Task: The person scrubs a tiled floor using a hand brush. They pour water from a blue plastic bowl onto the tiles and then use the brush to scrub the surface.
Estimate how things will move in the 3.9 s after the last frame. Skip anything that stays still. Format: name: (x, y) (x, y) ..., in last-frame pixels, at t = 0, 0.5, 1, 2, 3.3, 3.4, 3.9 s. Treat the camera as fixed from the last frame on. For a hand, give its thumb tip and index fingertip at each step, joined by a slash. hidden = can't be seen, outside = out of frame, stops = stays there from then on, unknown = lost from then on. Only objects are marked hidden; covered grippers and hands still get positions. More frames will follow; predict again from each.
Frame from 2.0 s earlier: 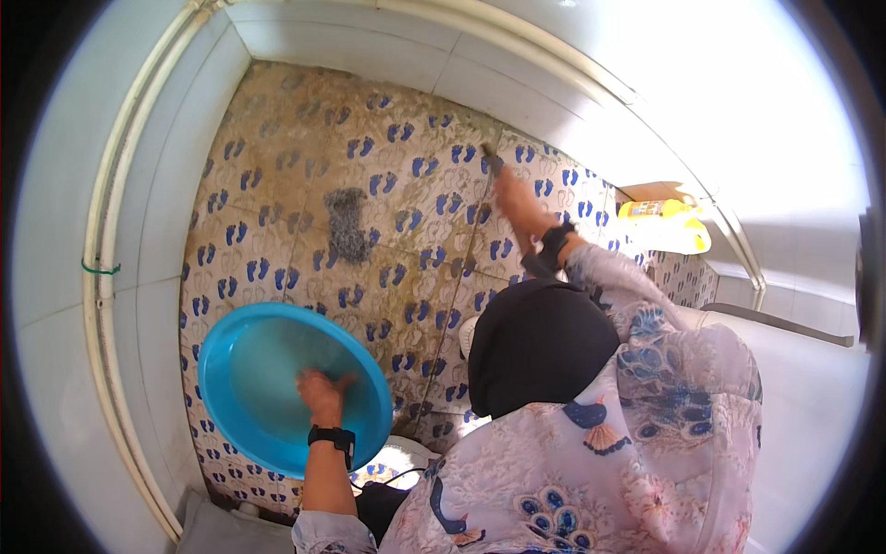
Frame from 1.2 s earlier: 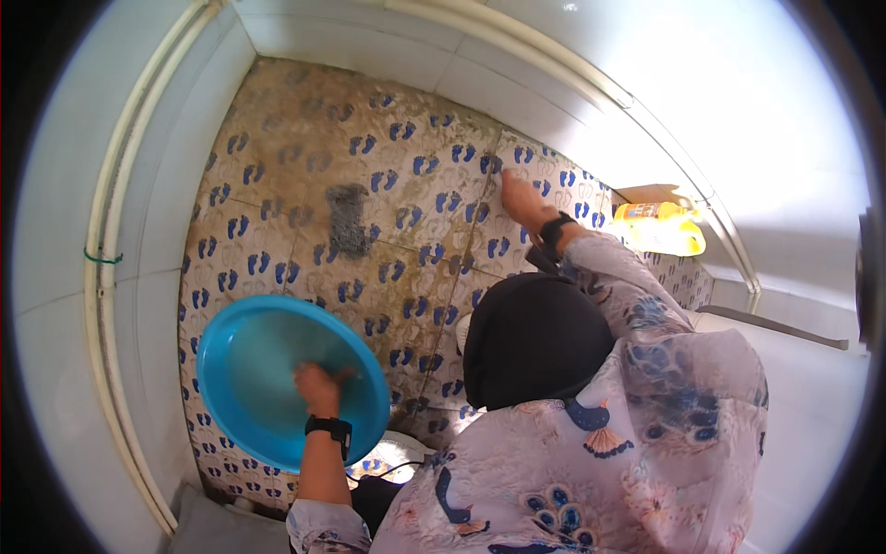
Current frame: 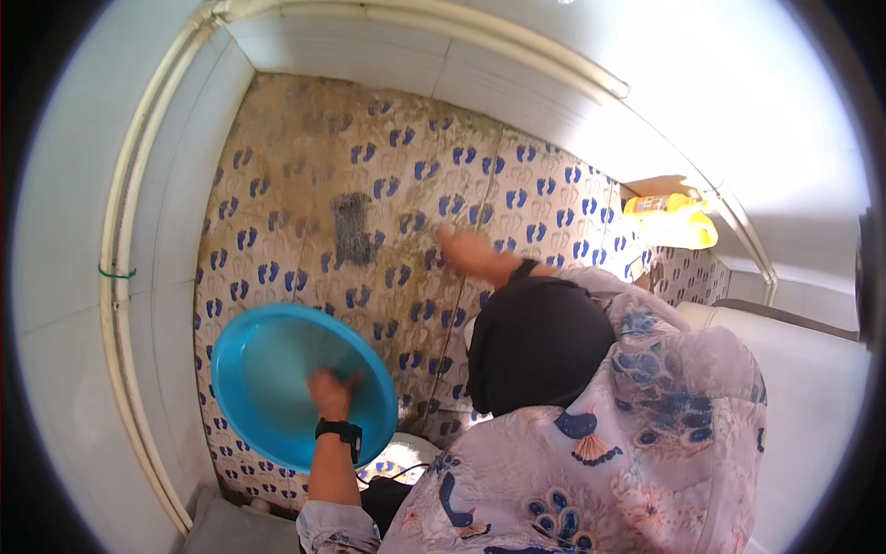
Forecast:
long-handled scrub brush: (464, 259) (439, 230) (437, 203) (451, 186) (512, 168) (515, 173) (523, 174)
right hand: (455, 247)/(453, 233) (444, 219)/(441, 206) (430, 201)/(431, 201) (439, 174)/(448, 165) (512, 171)/(513, 161) (513, 176)/(514, 164) (511, 166)/(507, 154)

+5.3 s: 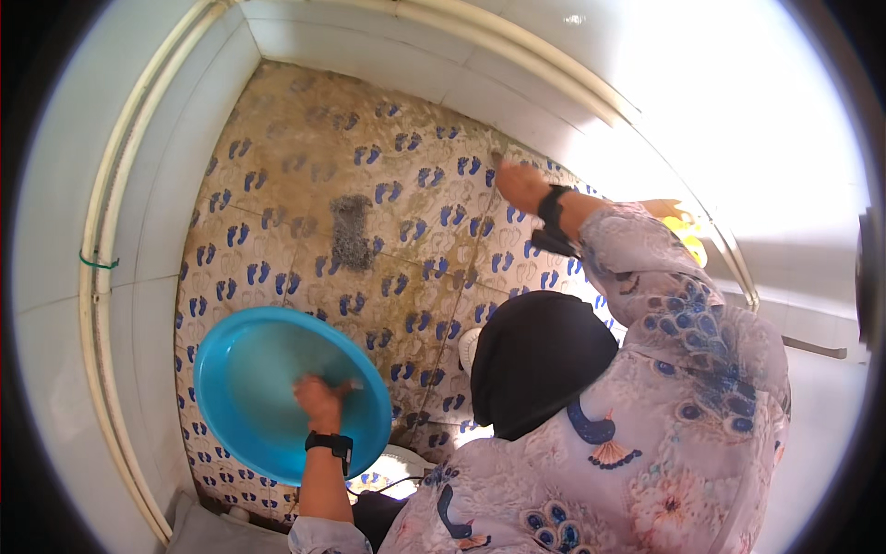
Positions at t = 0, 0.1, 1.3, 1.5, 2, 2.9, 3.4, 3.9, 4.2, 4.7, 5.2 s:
long-handled scrub brush: (515, 190) (509, 172) (501, 177) (447, 216) (506, 172) (481, 200) (500, 170) (501, 168) (505, 167) (509, 172) (475, 185)
right hand: (506, 177)/(509, 169) (502, 169)/(503, 163) (485, 175)/(489, 165) (448, 193)/(450, 186) (483, 167)/(487, 161) (476, 182)/(475, 175) (488, 166)/(488, 159) (486, 160)/(485, 154) (483, 164)/(486, 152) (493, 161)/(498, 155) (466, 170)/(471, 163)

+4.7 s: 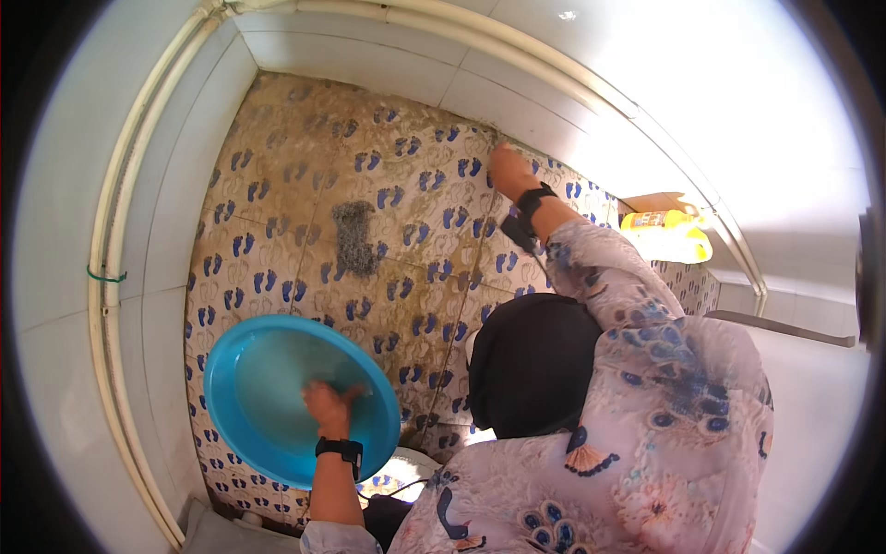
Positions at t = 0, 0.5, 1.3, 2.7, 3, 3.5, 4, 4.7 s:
long-handled scrub brush: (508, 172) (476, 185) (574, 236) hidden hidden hidden hidden (574, 264)
gray steel wool scouring pad: (354, 237) (354, 237) (354, 237) (412, 276) (420, 304) (424, 307) (418, 311) (423, 280)
left hand: (360, 392)/(326, 386) (359, 393)/(328, 388) (361, 392)/(331, 387) (320, 378)/(304, 384) (247, 378)/(253, 363) (252, 399)/(252, 395) (319, 283)/(330, 262) (269, 350)/(274, 345)
right hand: (492, 161)/(497, 155) (465, 172)/(470, 165) (568, 229)/(569, 232) (420, 272)/(421, 253) (437, 304)/(441, 283) (437, 309)/(436, 291) (432, 312)/(433, 293) (429, 282)/(437, 277)

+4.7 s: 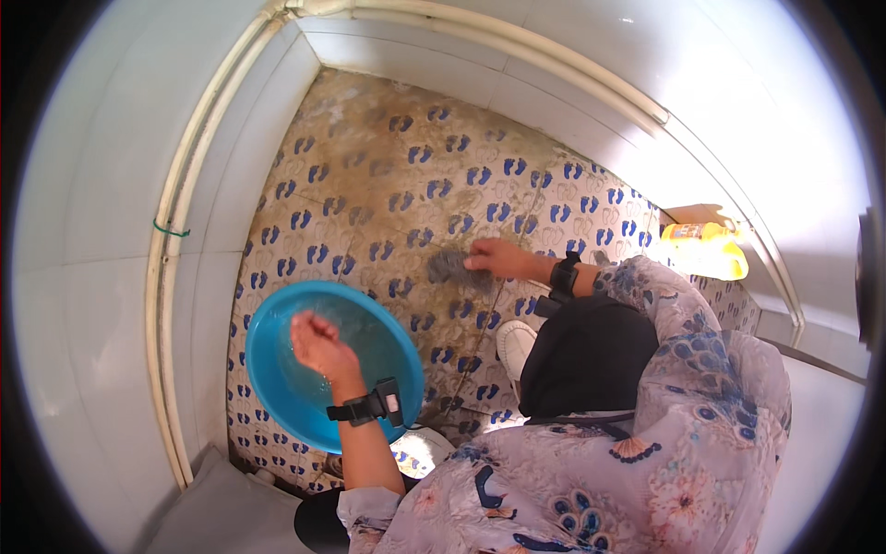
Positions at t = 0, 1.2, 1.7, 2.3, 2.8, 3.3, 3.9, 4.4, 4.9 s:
gray steel wool scouring pad: (460, 269) (471, 128) (565, 160) (490, 141) (513, 140) (422, 103) (313, 137) (310, 120) (324, 111)
left hand: (307, 316)/(312, 312) (353, 370)/(334, 359) (355, 371)/(338, 362) (347, 368)/(325, 361) (351, 371)/(330, 364) (363, 372)/(334, 370) (368, 373)/(329, 370) stops
right hand: (465, 271)/(474, 268) (457, 141)/(467, 121) (567, 169)/(567, 156) (486, 140)/(496, 135) (520, 146)/(523, 134) (401, 102)/(406, 95) (316, 147)/(311, 142) (295, 150)/(289, 144) (318, 122)/(305, 107)

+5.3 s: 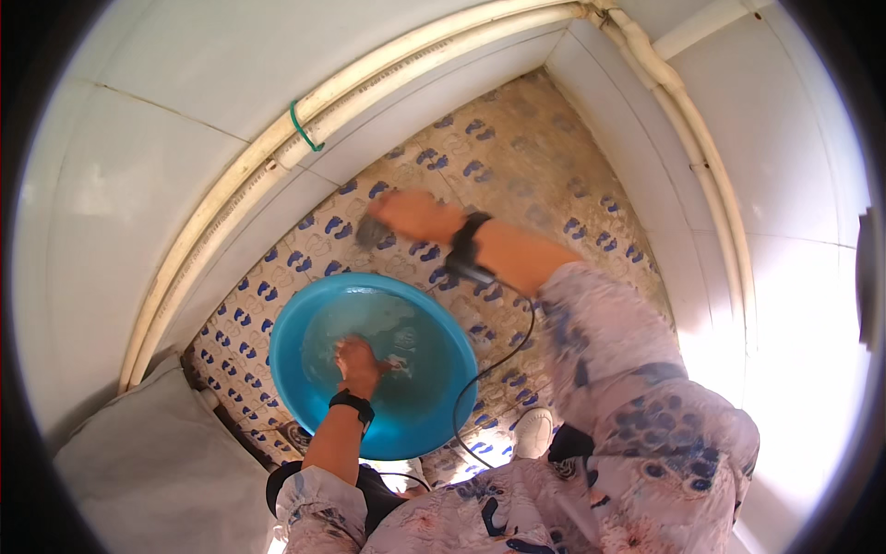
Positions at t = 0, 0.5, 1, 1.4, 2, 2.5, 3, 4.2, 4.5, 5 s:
gray steel wool scouring pad: (374, 227) (481, 185) (473, 181) (438, 174) (341, 240) (344, 201) (580, 192) (577, 169) (488, 227) (491, 299)
right hand: (400, 204)/(392, 196) (495, 205)/(486, 189) (487, 201)/(474, 185) (452, 200)/(445, 183) (362, 251)/(350, 248) (359, 219)/(348, 217) (575, 212)/(577, 192) (555, 194)/(553, 179) (517, 233)/(507, 218) (517, 311)/(498, 309)

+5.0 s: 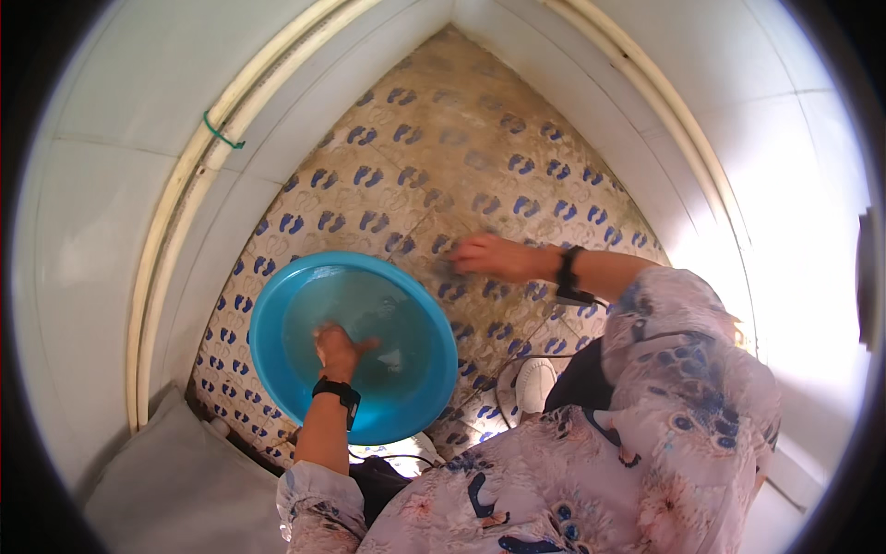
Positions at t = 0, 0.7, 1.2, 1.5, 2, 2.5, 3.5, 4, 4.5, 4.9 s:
gray steel wool scouring pad: (454, 256) (479, 224) (460, 258) (548, 129) (572, 147) (447, 161) (489, 283) (498, 253) (474, 157) (499, 232)
right hand: (484, 262)/(463, 265) (512, 236)/(499, 221) (497, 267)/(474, 255) (539, 151)/(538, 130) (559, 172)/(558, 156) (470, 187)/(453, 171) (520, 283)/(512, 266) (518, 274)/(509, 262) (493, 186)/(488, 174) (522, 248)/(510, 231)

